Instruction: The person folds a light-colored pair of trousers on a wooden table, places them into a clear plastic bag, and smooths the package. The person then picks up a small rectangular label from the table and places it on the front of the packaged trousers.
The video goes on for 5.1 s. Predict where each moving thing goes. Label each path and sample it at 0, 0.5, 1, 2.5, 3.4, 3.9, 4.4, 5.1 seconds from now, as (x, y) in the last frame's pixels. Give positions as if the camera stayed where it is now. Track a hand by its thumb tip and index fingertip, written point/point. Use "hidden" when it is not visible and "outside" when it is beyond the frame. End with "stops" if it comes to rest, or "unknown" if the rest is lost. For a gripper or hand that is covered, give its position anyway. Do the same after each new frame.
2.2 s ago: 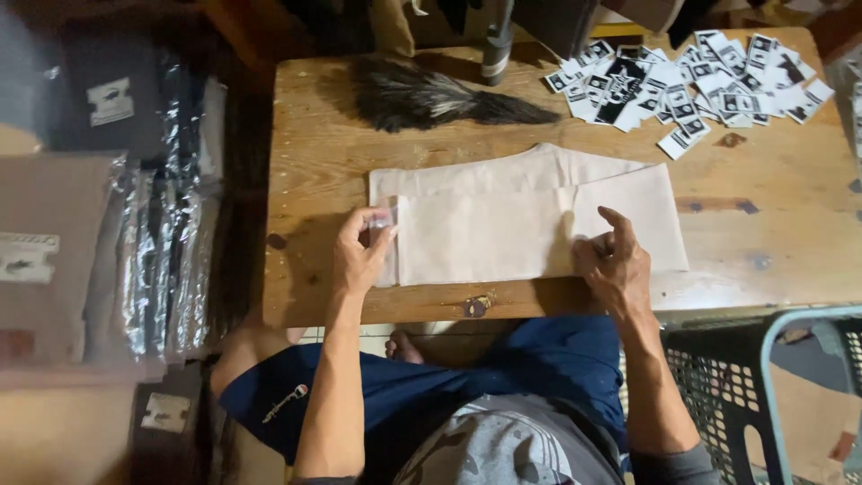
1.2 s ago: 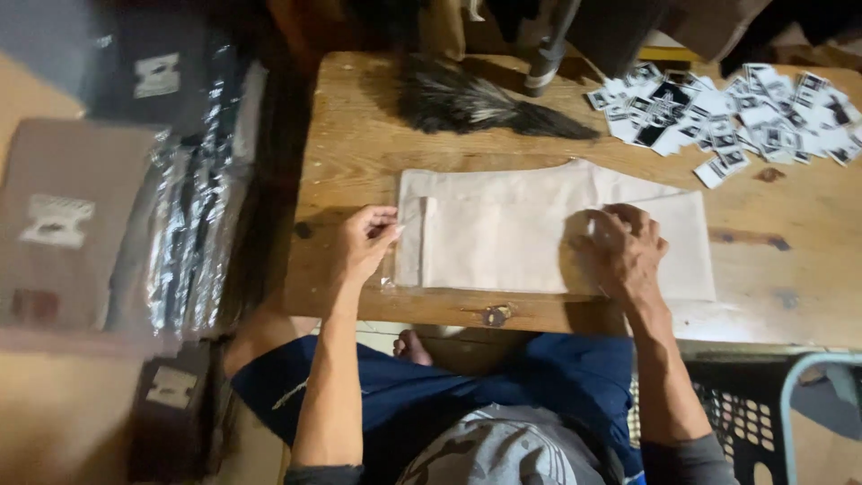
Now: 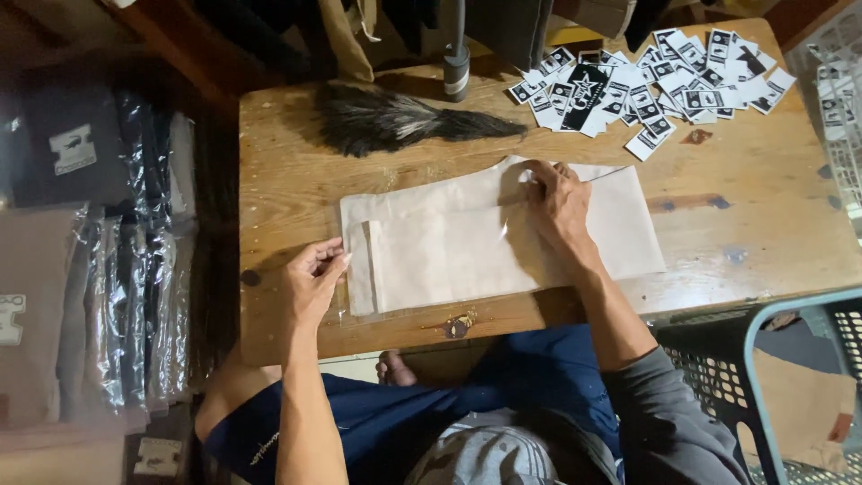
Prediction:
light beige trousers: (501, 234) (501, 234) (501, 234) (501, 234) (501, 234) (501, 234) (503, 234) (516, 225)
clear plastic bag: (438, 242) (434, 242) (424, 247) (430, 243) (435, 239) (426, 249) (428, 248) (420, 238)
left hand: (349, 257)/(339, 239) (349, 256)/(340, 239) (349, 256)/(341, 239) (350, 256)/(342, 240) (349, 257)/(340, 239) (322, 264)/(315, 246) (328, 233)/(321, 218) (496, 201)/(507, 182)
right hand: (533, 185)/(524, 171) (529, 184)/(519, 169) (535, 184)/(522, 166) (516, 190)/(515, 166) (519, 186)/(518, 174) (530, 182)/(527, 160) (540, 188)/(541, 165) (642, 230)/(637, 223)

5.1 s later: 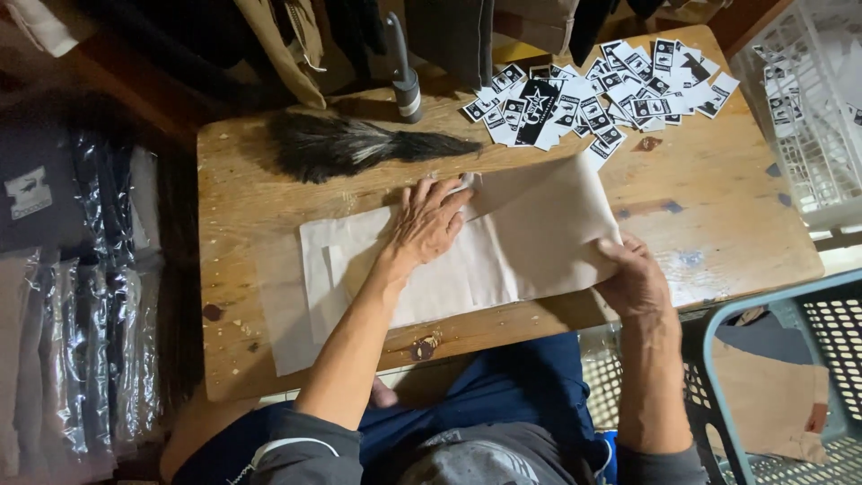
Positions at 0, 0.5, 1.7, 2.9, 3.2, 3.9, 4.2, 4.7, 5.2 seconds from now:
light beige trousers: (471, 245) (446, 253) (418, 261) (416, 263) (413, 262) (406, 259) (403, 257) stops
left hand: (455, 221)/(465, 200) (463, 218)/(469, 195) (437, 149)/(453, 177) (466, 184)/(471, 171) (462, 184)/(468, 171) (455, 185)/(465, 181) (456, 183)/(456, 170) (416, 240)/(418, 220) (408, 270)/(397, 230)
right hand: (594, 243)/(590, 235) (522, 289)/(535, 220) (476, 304)/(479, 257) (502, 311)/(486, 263) (488, 301)/(468, 273) (471, 286)/(465, 261) (466, 253)/(470, 220) (457, 261)/(460, 221) (461, 229)/(470, 199)

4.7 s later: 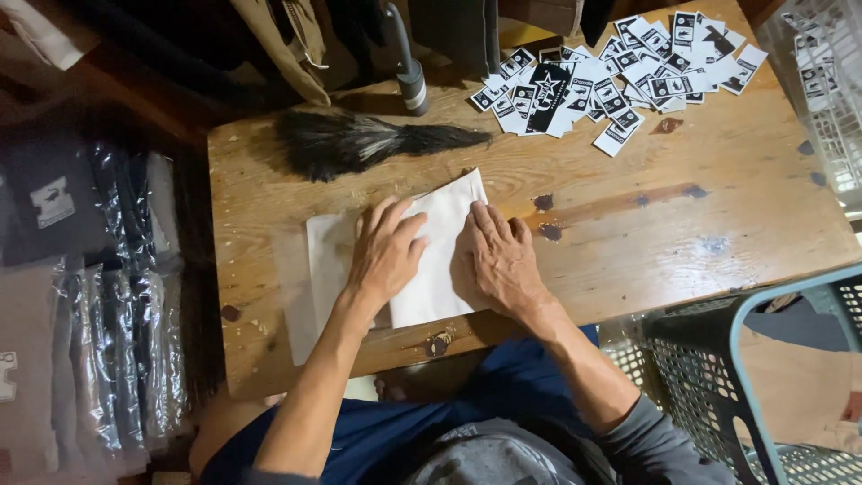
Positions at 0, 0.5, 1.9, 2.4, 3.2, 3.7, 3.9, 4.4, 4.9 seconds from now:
light beige trousers: (400, 256) (406, 256) (405, 255) (404, 254) (406, 255) (403, 253) (403, 253) (404, 258) (483, 244)
clear plastic bag: (347, 280) (347, 280) (353, 275) (353, 273) (331, 282) (329, 277) (326, 275) (311, 281) (296, 298)
left hand: (424, 238)/(425, 217) (417, 269)/(405, 229) (431, 283)/(400, 226) (428, 280)/(402, 225) (416, 287)/(403, 236) (412, 293)/(398, 239) (412, 293)/(397, 238) (400, 285)/(378, 230) (362, 291)/(335, 244)
right hand: (467, 258)/(469, 217) (471, 224)/(479, 193) (480, 304)/(519, 255) (494, 301)/(499, 261) (487, 303)/(508, 258) (479, 306)/(482, 262) (466, 247)/(476, 205) (419, 234)/(456, 205) (498, 216)/(530, 172)

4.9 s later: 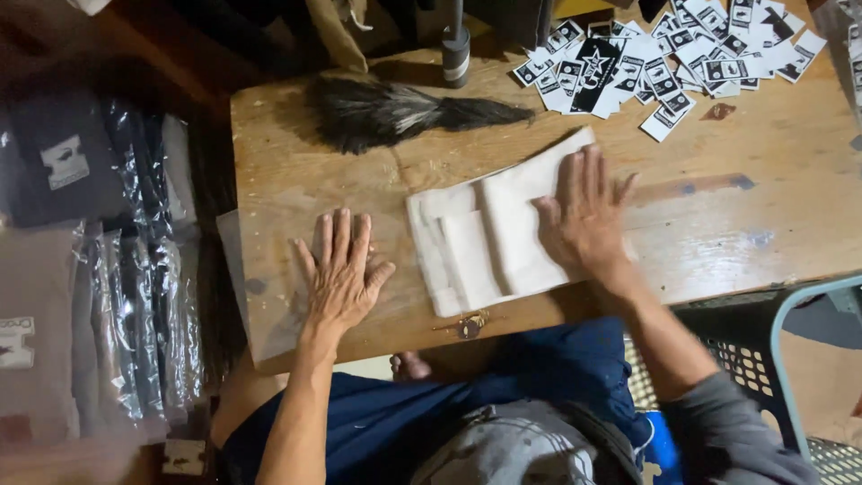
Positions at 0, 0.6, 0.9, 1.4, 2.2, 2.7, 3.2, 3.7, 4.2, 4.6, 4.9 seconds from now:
light beige trousers: (519, 226) (553, 255) (538, 281) (540, 265) (545, 265) (547, 265) (547, 263) (548, 262) (546, 262) (554, 264) (554, 265)
clear plastic bag: (326, 273) (332, 272) (331, 283) (331, 281) (335, 276) (337, 278) (334, 276) (334, 273) (338, 277) stops
left hand: (394, 269)/(366, 220) (429, 254)/(404, 208) (421, 250)/(404, 213) (405, 228)/(395, 197) (458, 202)/(471, 179) (455, 202)/(464, 189) (456, 201)/(463, 183) (455, 198)/(460, 197) (459, 210)/(457, 204) (462, 223)/(458, 202) (463, 221)/(456, 198)
right hand: (537, 198)/(572, 154) (504, 228)/(519, 183) (506, 237)/(510, 205) (465, 267)/(448, 189) (555, 219)/(583, 183) (557, 220)/(584, 187) (558, 220)/(565, 203) (497, 240)/(518, 195) (492, 243)/(508, 196) (499, 235)/(496, 190) (464, 259)/(468, 207)

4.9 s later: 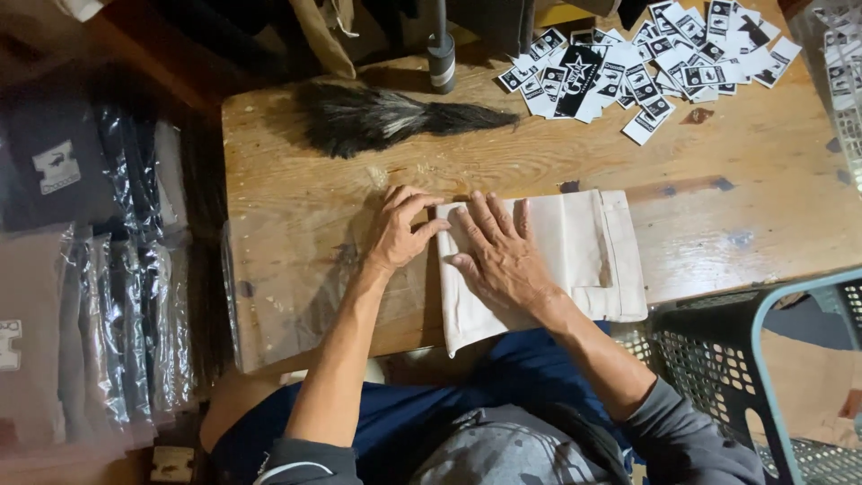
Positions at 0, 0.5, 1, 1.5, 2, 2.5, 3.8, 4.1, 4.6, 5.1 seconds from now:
light beige trousers: (540, 264) (533, 241) (531, 243) (535, 245) (554, 248) (556, 259) (562, 260) (573, 254) (577, 242) (577, 244)
clear plastic bag: (330, 280) (323, 272) (317, 284) (321, 273) (322, 267) (322, 262) (330, 260) (330, 250) (335, 194) (357, 272)
left hand: (451, 221)/(443, 198) (445, 199)/(435, 179) (411, 177)/(390, 159) (410, 196)/(402, 184) (417, 254)/(381, 221) (401, 233)/(394, 219) (387, 225)/(380, 210) (387, 194)/(385, 173) (349, 188)/(335, 196) (390, 313)/(380, 298)
right hand: (451, 258)/(456, 208) (430, 253)/(464, 175) (431, 308)/(448, 212) (438, 311)/(447, 217) (478, 341)/(466, 257) (507, 358)/(476, 289) (513, 329)/(491, 277) (505, 347)/(495, 252) (506, 331)/(498, 239) (506, 334)/(499, 240)

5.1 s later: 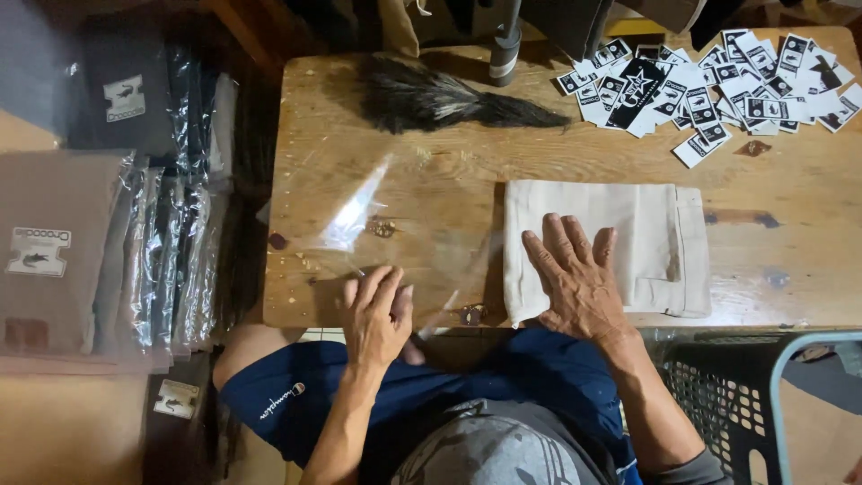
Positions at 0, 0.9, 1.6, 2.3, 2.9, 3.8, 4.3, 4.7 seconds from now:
light beige trousers: (605, 251) (600, 249) (549, 250) (541, 241) (531, 229) stops
clear plastic bag: (384, 242) (370, 220) (367, 213) (360, 215) (357, 212) (348, 207) stops
left hand: (409, 287)/(402, 271) (429, 233)/(425, 216) (438, 226)/(435, 209) (427, 225)/(420, 224) (423, 227)/(417, 220) (414, 273)/(413, 267) (416, 290)/(409, 283) (414, 283)/(410, 284)
right hand: (518, 328)/(526, 235) (534, 310)/(525, 243) (492, 299)/(470, 265) (495, 295)/(455, 257) (487, 278)/(449, 236) (430, 289)/(439, 267) (431, 282)/(446, 263) (429, 274)/(448, 259)

